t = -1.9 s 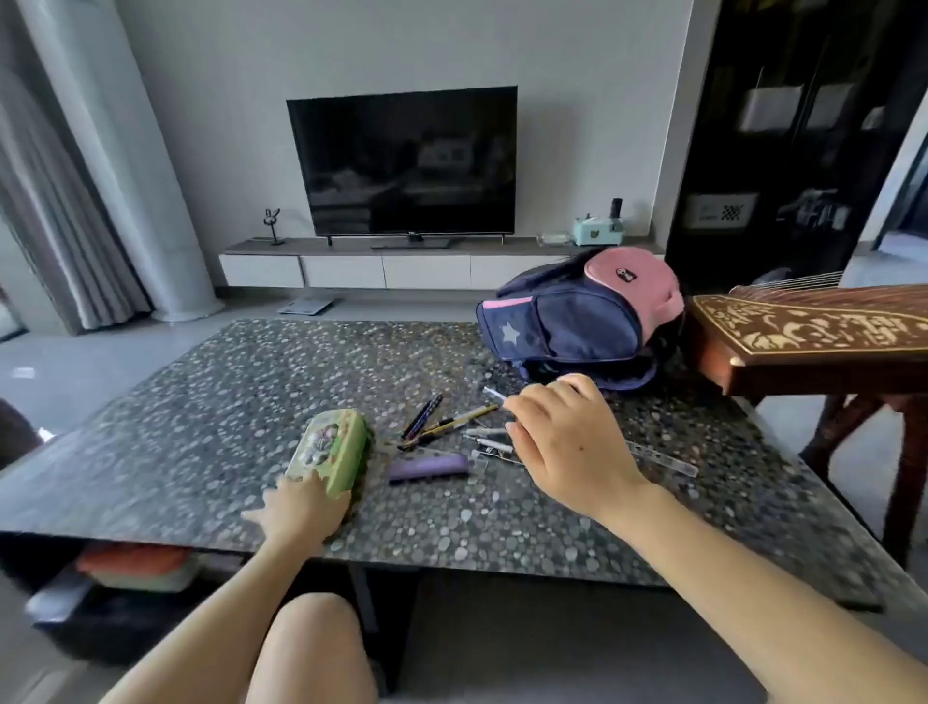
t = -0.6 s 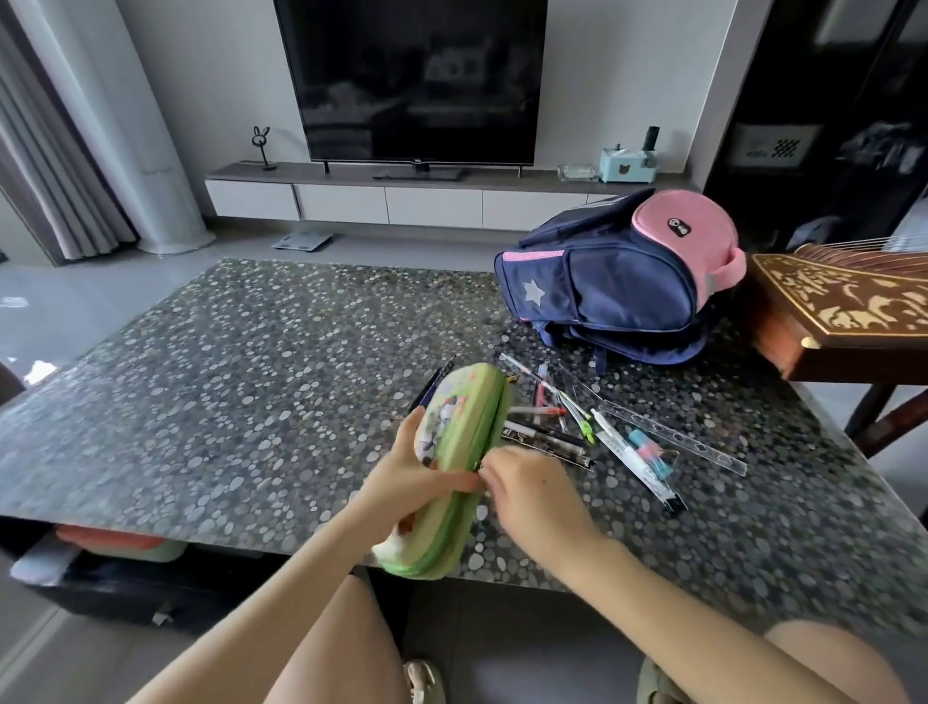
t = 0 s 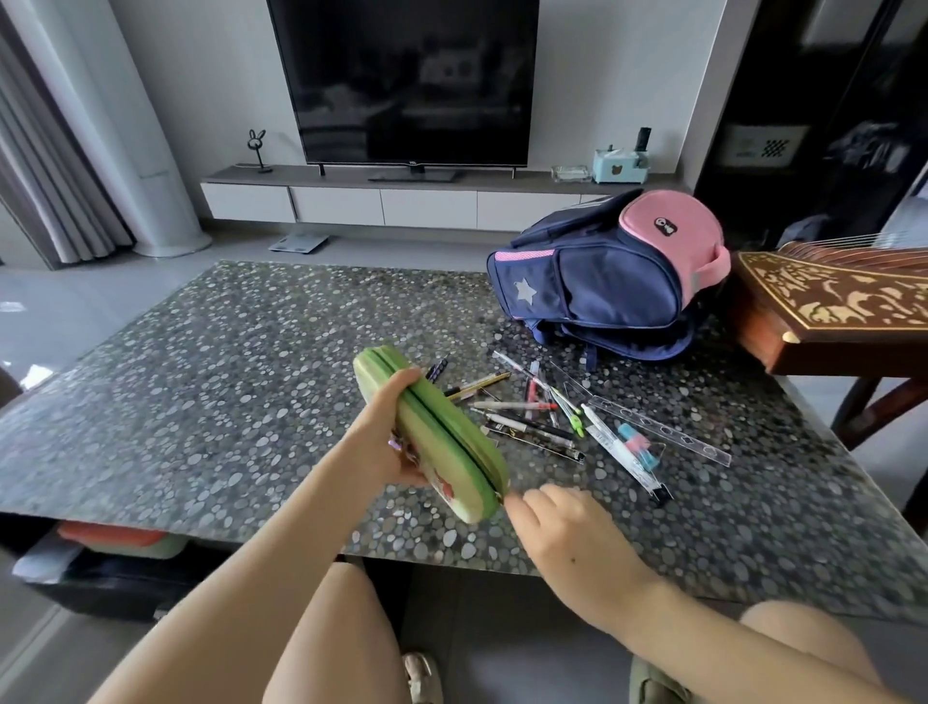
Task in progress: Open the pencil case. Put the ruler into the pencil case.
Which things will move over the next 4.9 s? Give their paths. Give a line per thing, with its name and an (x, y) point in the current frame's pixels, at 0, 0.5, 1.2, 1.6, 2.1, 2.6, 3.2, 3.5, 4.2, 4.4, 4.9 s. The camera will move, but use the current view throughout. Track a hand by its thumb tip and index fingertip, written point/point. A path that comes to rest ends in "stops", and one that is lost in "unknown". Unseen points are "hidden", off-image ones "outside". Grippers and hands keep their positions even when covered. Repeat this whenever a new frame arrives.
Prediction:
green pencil case: (432, 434) (439, 416) (526, 529) (522, 520) (508, 498) (507, 523) (498, 517) (498, 517) (513, 514) (525, 546) (522, 546)
long purple box: (428, 447) (428, 447) (428, 447) (428, 447) hidden hidden (424, 438) (375, 434) (357, 436) stops
clear stencil ruler: hidden hidden (452, 432) (452, 432) (452, 432) (452, 432) (435, 428) (427, 426) (469, 356) (473, 369) (503, 469)
left hand: (433, 368)/(424, 422) (475, 376)/(419, 362) (562, 570)/(566, 465) (509, 487)/(514, 459) (464, 424)/(472, 391) (425, 445)/(444, 427) (410, 454)/(412, 428) (355, 446)/(360, 420) (445, 454)/(452, 437) (461, 519)/(477, 486) (457, 520)/(481, 479)
right hand: (534, 512)/(516, 523) (550, 520)/(546, 501) (594, 552)/(588, 485) (596, 465)/(584, 470) (572, 480)/(583, 454) (495, 409)/(503, 417) (419, 424)/(447, 415) (427, 435)/(446, 415) (471, 381)/(478, 377) (513, 397)/(500, 393) (535, 483)/(493, 453)

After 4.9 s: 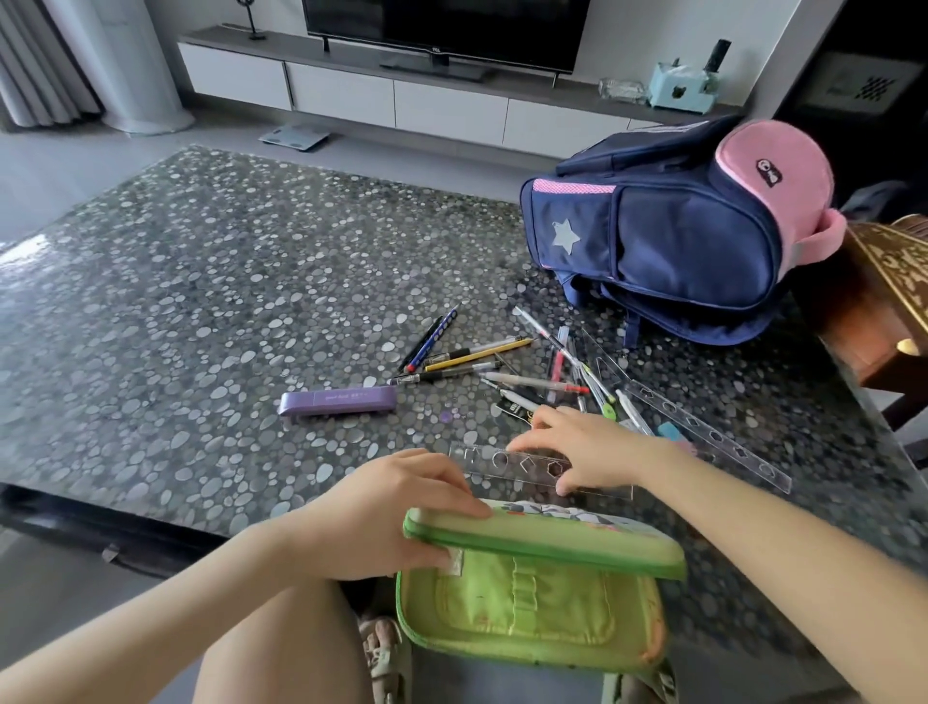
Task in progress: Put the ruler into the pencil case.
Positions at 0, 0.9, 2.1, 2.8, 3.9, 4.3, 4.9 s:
green pencil case: (534, 581) (531, 570) (496, 451) (494, 450) (503, 486) stops
clear stencil ruler: (515, 464) (562, 445) (669, 562) (570, 493) (511, 547) (520, 557) (520, 557)
clear stencil ruler: (710, 437) (710, 437) (710, 437) (710, 437) (710, 437) (707, 422) (676, 463)
left hand: (459, 562)/(496, 504) (453, 506)/(487, 473) (507, 576)/(498, 512) (472, 536)/(472, 489) (499, 465)/(499, 482) (485, 453)/(483, 442) (482, 431)/(482, 417)
right hand: (553, 490)/(506, 445) (590, 484)/(591, 465) outside/(758, 661) (666, 546)/(660, 536) (621, 531)/(608, 537) (768, 455)/(784, 435) (724, 491)/(723, 487)

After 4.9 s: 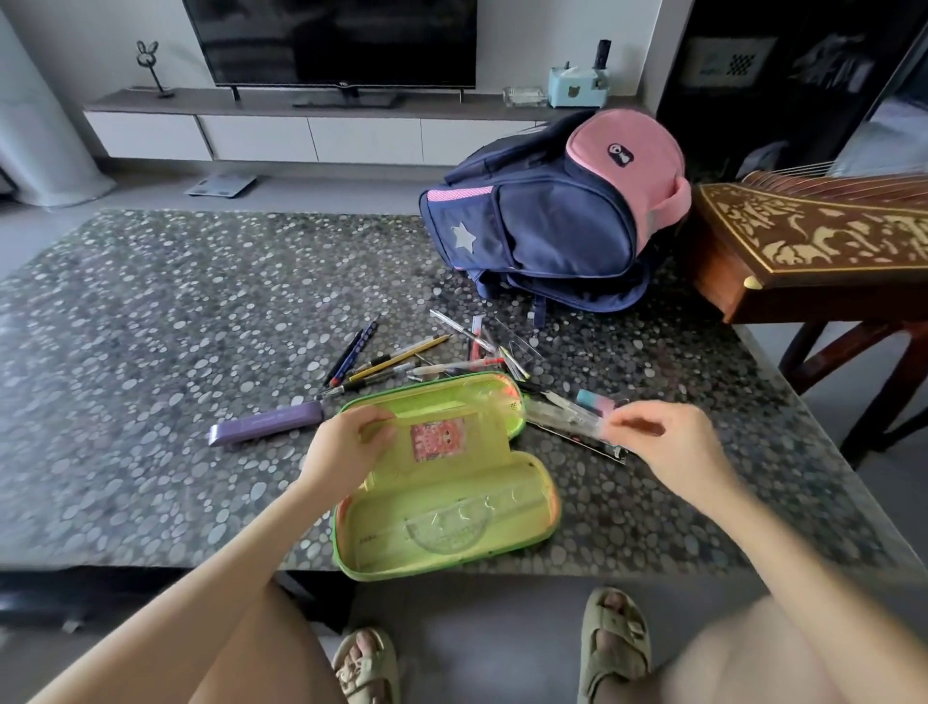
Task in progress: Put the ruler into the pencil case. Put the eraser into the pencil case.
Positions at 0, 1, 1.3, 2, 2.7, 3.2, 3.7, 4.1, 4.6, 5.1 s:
long purple box: (267, 424) (267, 424) (267, 424) (267, 424) (267, 424) (267, 424) (267, 424) (263, 424) (288, 363) (325, 395)
clear stencil ruler: (566, 417) (460, 526) (460, 526) (460, 526) (460, 526) hidden hidden hidden hidden hidden
clear set square: (515, 343) (514, 339) (510, 338) (493, 442) (499, 516) hidden hidden hidden hidden hidden
left hand: (393, 422)/(395, 410) (407, 369)/(414, 363) (402, 345)/(408, 346) (431, 404)/(427, 412) (428, 520)/(438, 506) (351, 423)/(333, 391) (353, 425)/(359, 390) (314, 400)/(310, 390) (294, 373)/(278, 357) (356, 426)/(324, 408)
right hand: (601, 430)/(599, 427) (531, 346)/(550, 347) (511, 349)/(539, 343) (503, 453)/(506, 451) (537, 480)/(540, 504) (511, 399)/(530, 379) (538, 398)/(539, 388) (547, 426)/(557, 417) (495, 388)/(501, 392) (395, 418)/(389, 429)

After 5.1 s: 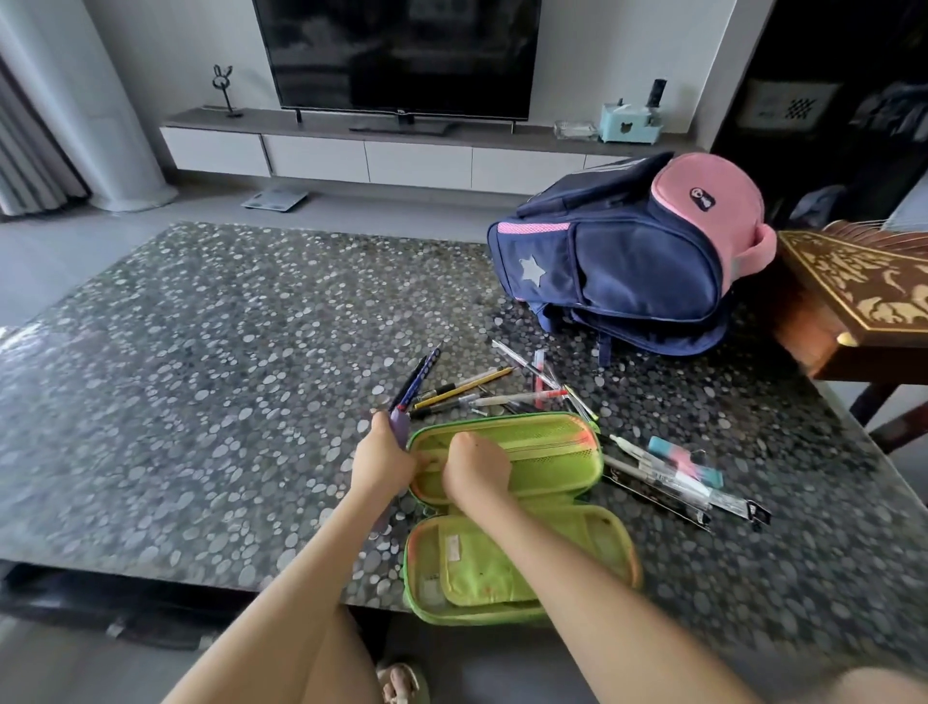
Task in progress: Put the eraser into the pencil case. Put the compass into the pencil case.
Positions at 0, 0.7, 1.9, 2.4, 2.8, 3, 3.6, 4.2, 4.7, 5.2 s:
green pencil case: (515, 515) (527, 515) (529, 515) (519, 524) (507, 537) stops
long purple box: (399, 424) (466, 422) (524, 436) hidden hidden hidden hidden hidden hidden hidden
slim black refill packet: (655, 499) (655, 499) (655, 499) (655, 499) (655, 499) (653, 491) (559, 447) (512, 489) stops
left hand: (427, 457)/(396, 437) (460, 360)/(468, 378) (486, 479)/(504, 459) (508, 483)/(500, 469) (478, 494)/(476, 486) (463, 501)/(479, 487) (471, 502)/(486, 487) (467, 503)/(485, 491) (468, 493)/(481, 488) (538, 633)/(522, 589)
right hand: (465, 452)/(458, 464) (479, 429)/(475, 432) (553, 447)/(544, 433) (566, 483)/(526, 473) (673, 546)/(679, 538) (666, 535)/(675, 521) (595, 428)/(580, 440) (660, 451)/(666, 456) (694, 473)/(724, 469) (672, 496)/(677, 490)

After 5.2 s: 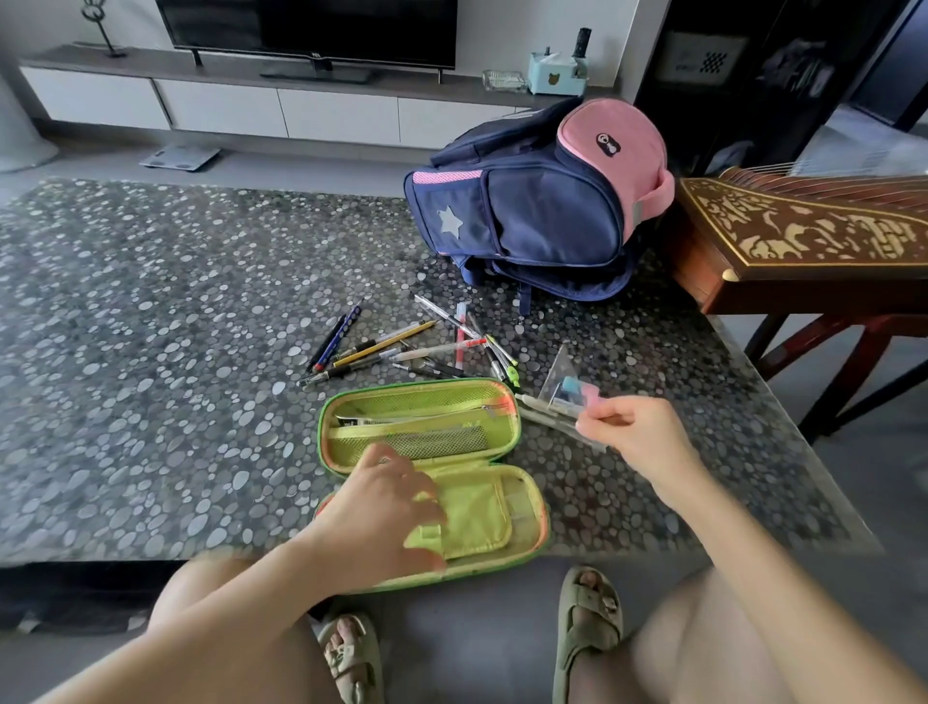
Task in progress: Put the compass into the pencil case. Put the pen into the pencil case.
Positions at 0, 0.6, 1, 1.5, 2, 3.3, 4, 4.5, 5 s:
clear set square: (568, 389) (494, 504) (443, 522) hidden hidden hidden hidden hidden hidden
long white refill packet: (583, 415) (583, 415) (583, 415) (610, 426) (623, 406) (415, 393) (410, 403) hidden hidden
black pen: (474, 364) (474, 364) (474, 364) (474, 364) (474, 364) (474, 364) (474, 364) (407, 356) (442, 354)
left hand: (449, 560)/(438, 524) (415, 564)/(434, 523) (420, 454)/(428, 431) (430, 539)/(433, 521) (399, 451)/(399, 420) (375, 425)/(369, 425) (410, 416)/(400, 423) (410, 423)/(400, 429) (380, 423)/(382, 437)
right hand: (573, 425)/(575, 418) (519, 527)/(518, 523) (487, 529)/(482, 528) (623, 434)/(638, 415) (652, 413)/(653, 413) (460, 375)/(451, 377) (440, 362)/(453, 365) (427, 370)/(452, 365) (453, 355)/(445, 365)

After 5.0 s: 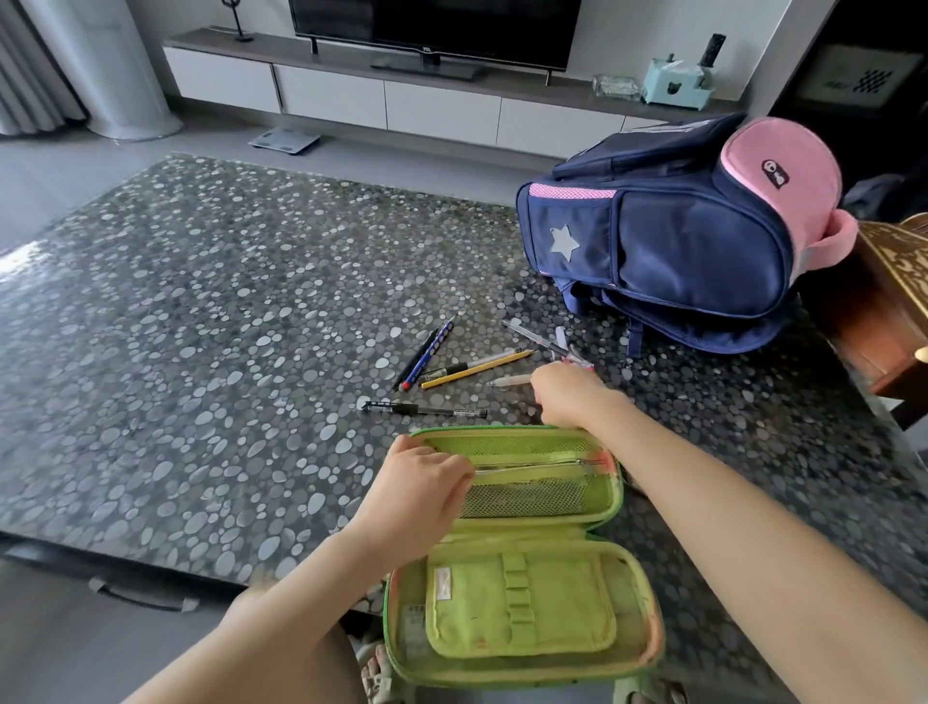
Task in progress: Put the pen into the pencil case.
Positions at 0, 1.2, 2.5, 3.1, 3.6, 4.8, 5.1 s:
black pen: (558, 406) (502, 458) hidden hidden hidden hidden hidden
left hand: (475, 472)/(471, 485) (472, 486)/(441, 456) (442, 435)/(461, 416) (444, 428)/(452, 424) (451, 443)/(455, 444) (454, 425)/(455, 427) (506, 443)/(506, 441)
right hand: (557, 399)/(549, 410) (615, 428)/(618, 435) (510, 424)/(512, 408) (505, 453)/(477, 444) (593, 435)/(592, 424) (533, 439)/(531, 447) (633, 450)/(625, 455)

